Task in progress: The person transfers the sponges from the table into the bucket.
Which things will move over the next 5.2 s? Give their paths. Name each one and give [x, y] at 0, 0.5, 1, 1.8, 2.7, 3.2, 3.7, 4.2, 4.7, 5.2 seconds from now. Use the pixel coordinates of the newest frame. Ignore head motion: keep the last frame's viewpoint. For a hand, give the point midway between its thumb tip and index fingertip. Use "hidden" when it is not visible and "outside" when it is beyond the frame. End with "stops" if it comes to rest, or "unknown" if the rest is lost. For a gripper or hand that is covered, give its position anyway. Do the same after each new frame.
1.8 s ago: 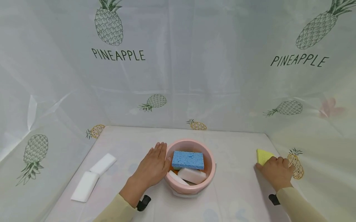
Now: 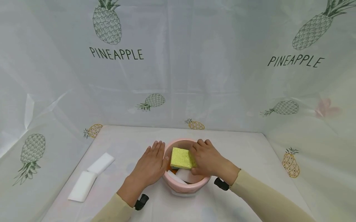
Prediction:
yellow sponge: [186, 158] [186, 158] [186, 156] [183, 157] [195, 155] stops
white foam sponge: [82, 186] [82, 186] [82, 186] [82, 186] [82, 186] [80, 187] [82, 186] [89, 170] [134, 153] [183, 157]
right hand: [194, 163] [194, 161] [197, 159] [195, 160] [206, 156] stops

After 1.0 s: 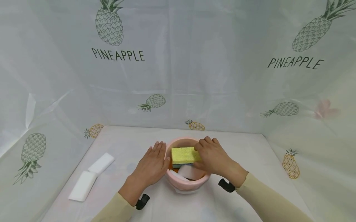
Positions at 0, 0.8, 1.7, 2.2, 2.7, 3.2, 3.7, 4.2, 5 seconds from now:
yellow sponge: [186, 155] [182, 156] [195, 154] stops
white foam sponge: [82, 186] [82, 186] [82, 186] [82, 186] [83, 186] [90, 169] [135, 153] [184, 157] [189, 164]
left hand: [167, 152] [167, 152] [109, 168] [74, 197] [74, 204] [78, 180] [125, 158] [173, 159] [180, 167]
right hand: [197, 159] [195, 161] [206, 157] [206, 157] [207, 157] stops

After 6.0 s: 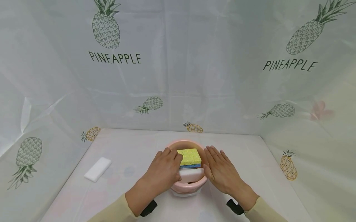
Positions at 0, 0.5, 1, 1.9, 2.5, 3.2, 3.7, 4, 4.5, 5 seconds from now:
white foam sponge: [98, 169] [98, 169] [98, 169] [99, 169] [98, 169] [106, 156] [139, 140] [166, 142] [185, 153] [185, 153]
left hand: [180, 172] [175, 166] [130, 159] [90, 175] [88, 181] [95, 163] [129, 146] [156, 146] [177, 153] [178, 156]

